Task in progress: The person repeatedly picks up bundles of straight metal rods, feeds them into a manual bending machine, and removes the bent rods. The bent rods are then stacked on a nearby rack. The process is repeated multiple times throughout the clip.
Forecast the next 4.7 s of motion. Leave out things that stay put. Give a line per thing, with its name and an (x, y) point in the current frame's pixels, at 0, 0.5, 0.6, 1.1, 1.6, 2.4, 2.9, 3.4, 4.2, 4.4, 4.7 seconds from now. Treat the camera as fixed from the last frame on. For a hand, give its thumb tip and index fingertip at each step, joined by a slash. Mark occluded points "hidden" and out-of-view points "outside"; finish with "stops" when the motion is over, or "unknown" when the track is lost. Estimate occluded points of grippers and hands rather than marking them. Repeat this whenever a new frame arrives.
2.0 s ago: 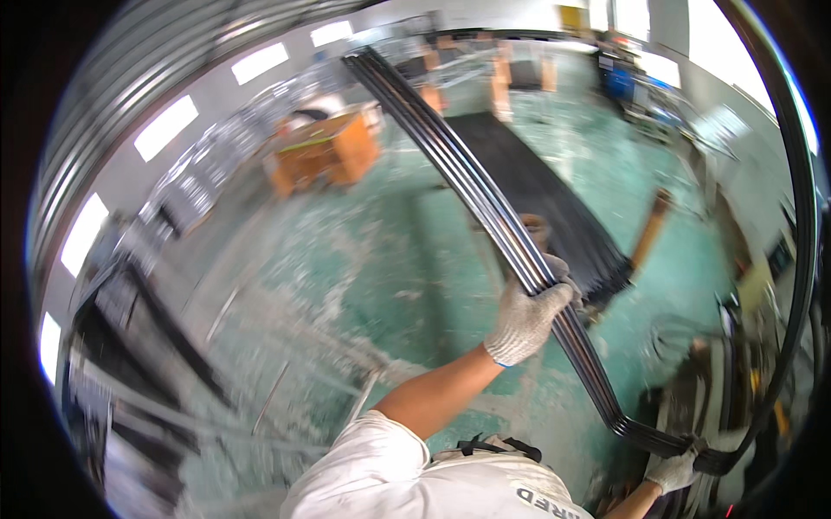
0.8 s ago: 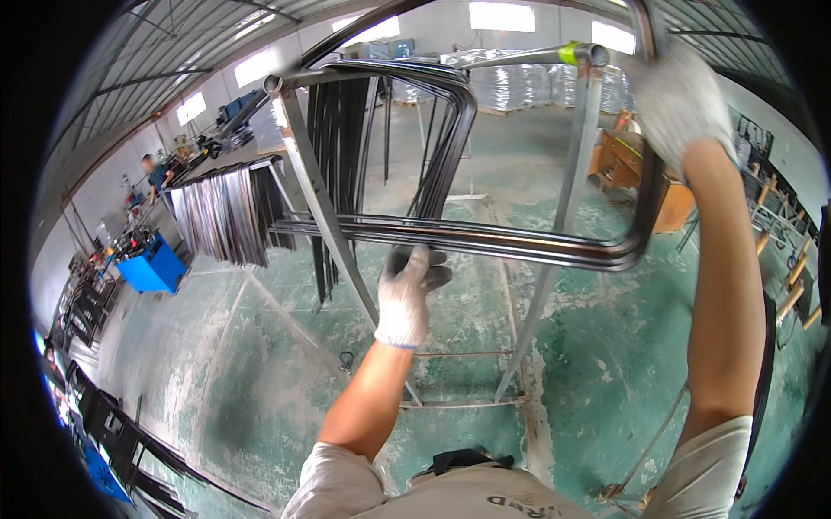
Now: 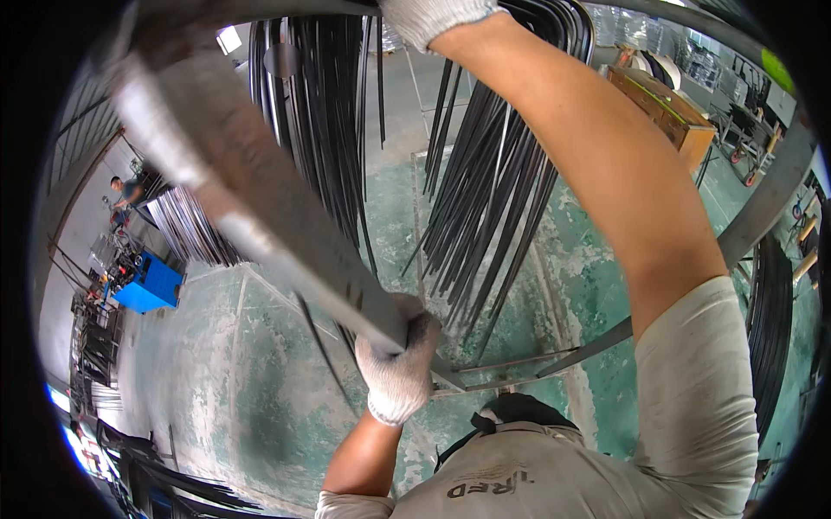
bundle of U-bent black metal rods: (500, 16) (466, 6) (457, 12) (449, 6) (449, 6) hidden hidden hidden hidden hidden hidden
large stack of U-bent black rods: (403, 52) (433, 17) (431, 17) outside outside hidden hidden hidden hidden hidden hidden
left hand: (423, 320)/(408, 305) (427, 351)/(407, 334) (434, 363)/(422, 353) (444, 359)/(425, 347) (441, 318)/(423, 305) (420, 335)/(425, 332) (728, 414)/(729, 410) unknown
right hand: outside outside outside (445, 79)/(453, 55) (520, 322)/(527, 311) (642, 485)/(645, 478) (691, 506)/(692, 505) (710, 500)/(719, 506) (716, 480)/(715, 485) (718, 484)/(716, 484) (724, 485)/(719, 484)

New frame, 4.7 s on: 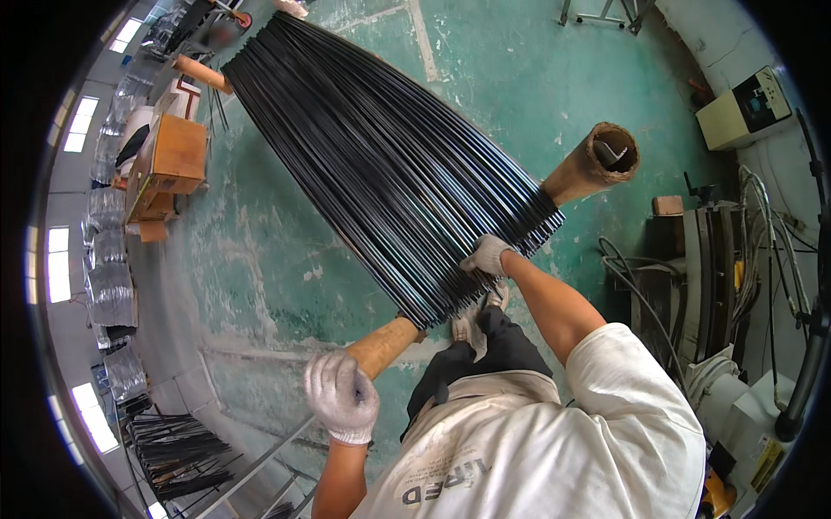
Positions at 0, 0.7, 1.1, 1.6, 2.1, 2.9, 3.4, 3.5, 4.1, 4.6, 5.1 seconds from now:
bundle of black metal rods: (383, 175) (403, 182) (491, 272) (462, 304) (552, 381) (653, 438) (660, 442) (655, 443) (660, 455) (650, 465) (662, 456)
left hand: (352, 370)/(351, 359) (382, 387)/(381, 382) (463, 375)/(463, 367) (460, 321)/(464, 332) (616, 468)/(614, 468) (727, 407)/(723, 408) (735, 416)/(732, 416) (735, 415)/(731, 419) (740, 396)/(736, 399) (743, 368)/(743, 371) (729, 418)/(727, 417)
right hand: (465, 269)/(475, 251) (484, 306)/(508, 297) (564, 496)/(575, 489) (542, 496)/(547, 499) outside outside (670, 513)/(673, 505) (664, 512)/(664, 507) (673, 510)/(669, 507) outside/(634, 513) (634, 489)/(633, 484)

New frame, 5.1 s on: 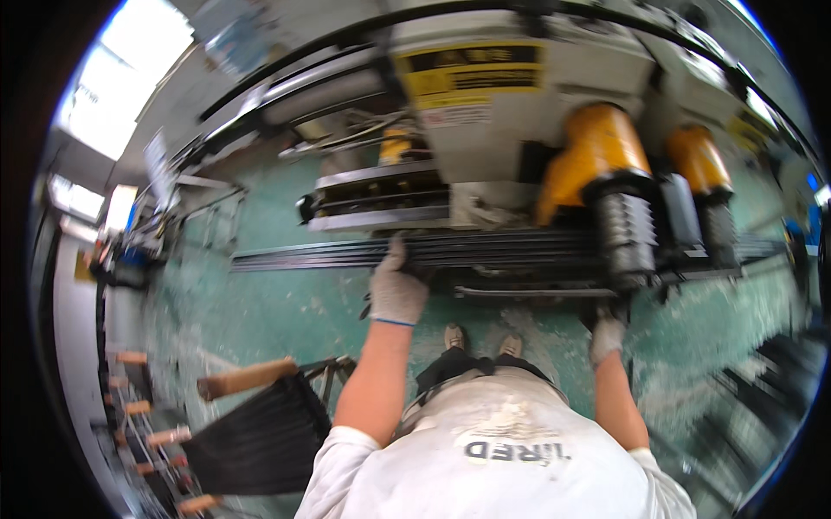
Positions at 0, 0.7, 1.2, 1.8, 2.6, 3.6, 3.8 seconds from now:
bundle of black metal rods: (571, 249) (550, 247) (576, 251) (588, 289) (588, 289) (624, 242) (627, 239)
left hand: (392, 240)/(408, 232) (236, 259)/(242, 250) (225, 267)/(240, 252) (355, 306)/(374, 305) (375, 266)/(396, 265) (246, 112)/(267, 96) (248, 48)/(262, 40)
right hand: (599, 303)/(600, 298) (553, 356)/(548, 360) (540, 349)/(536, 357) (574, 328)/(576, 332) (602, 368)/(604, 373) (775, 194)/(800, 194) unknown

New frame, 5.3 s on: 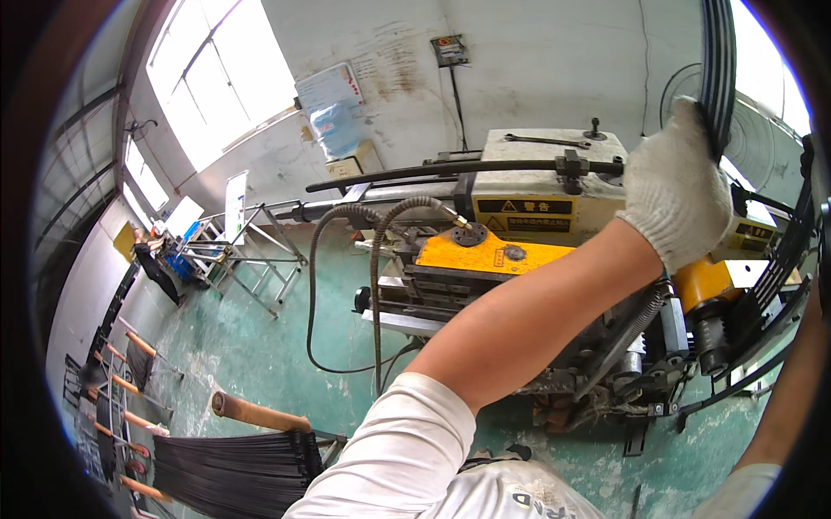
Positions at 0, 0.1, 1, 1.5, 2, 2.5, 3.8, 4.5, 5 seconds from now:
bundle of black metal rods: (669, 344) (677, 360) (653, 364) (674, 363) (643, 361) (655, 373) hidden hidden hidden
left hand: (695, 178)/(670, 132) (701, 192)/(669, 128) (661, 200)/(660, 183) (645, 203)/(633, 178) (646, 218)/(625, 175) (637, 223)/(650, 220) unknown

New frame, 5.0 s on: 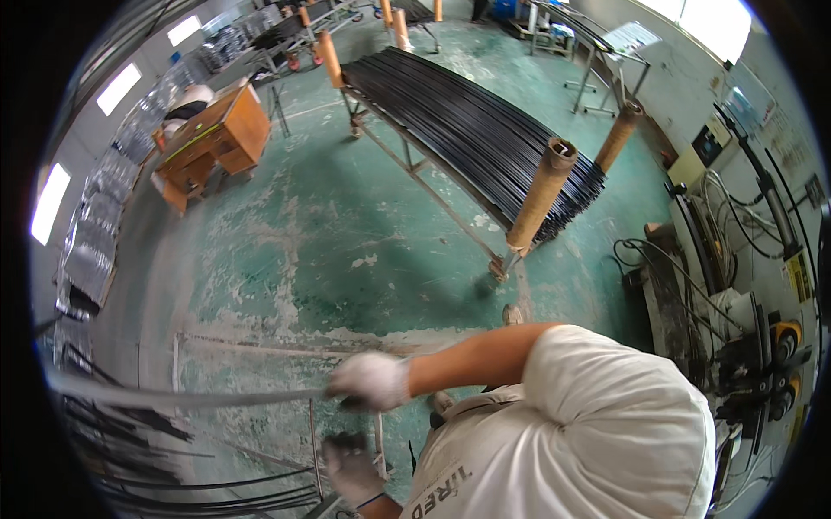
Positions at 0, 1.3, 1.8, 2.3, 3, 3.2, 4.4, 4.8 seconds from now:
bundle of black metal rods: hidden hidden (493, 132) (505, 136) (546, 216) (597, 235) (755, 315) (752, 329)
left hand: (326, 450)/(331, 438) (548, 146)/(545, 142) (548, 146)/(546, 142) (551, 144)/(552, 138) (586, 227)/(590, 218) (562, 213)/(572, 220) (745, 202)/(747, 209) (734, 215)/(734, 222)
right hand: (348, 408)/(330, 396) (525, 204)/(528, 206) (535, 194)/(538, 196) (556, 196)/(562, 201) (678, 347)/(682, 346) (693, 388)/(697, 389) (744, 410)/(742, 407) (753, 393)/(753, 394)

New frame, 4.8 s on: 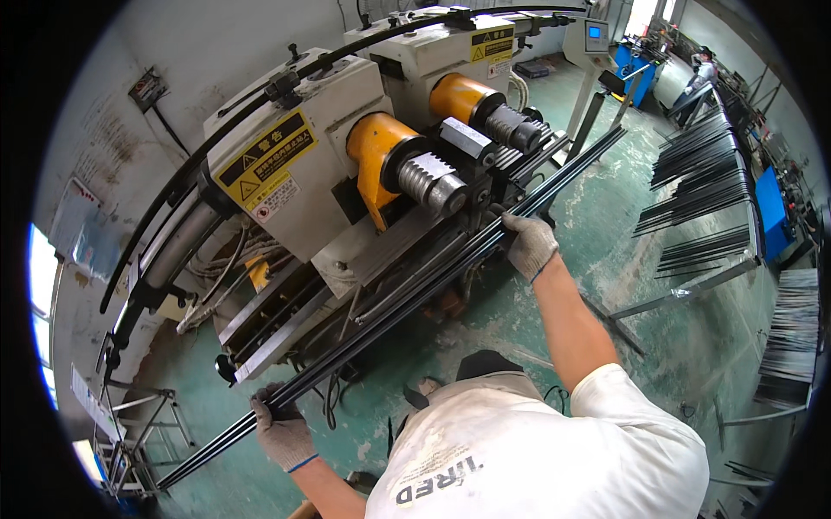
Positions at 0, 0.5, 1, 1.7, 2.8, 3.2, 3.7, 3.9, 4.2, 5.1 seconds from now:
bundle of black metal rods: (422, 292) (442, 238) (442, 226) (442, 220) (451, 230) (422, 234) (404, 250) (410, 244) (426, 232) (476, 274)
left hand: (251, 405)/(258, 394) (233, 371)/(244, 360) (302, 324)/(313, 313) (266, 344)/(273, 334) (284, 332)/(288, 321) (237, 387)/(238, 380) (203, 426)/(197, 424) (202, 422)/(193, 419) (198, 438)/(196, 425) (326, 388)/(330, 378)
right hand: (504, 214)/(500, 206) (507, 168)/(499, 176) (472, 180)/(470, 178) (470, 181)/(462, 180) (493, 203)/(491, 202) (518, 262)/(516, 262) (501, 321)/(502, 321) (507, 319)/(508, 319) (492, 320)/(498, 320) (499, 280)/(500, 272)

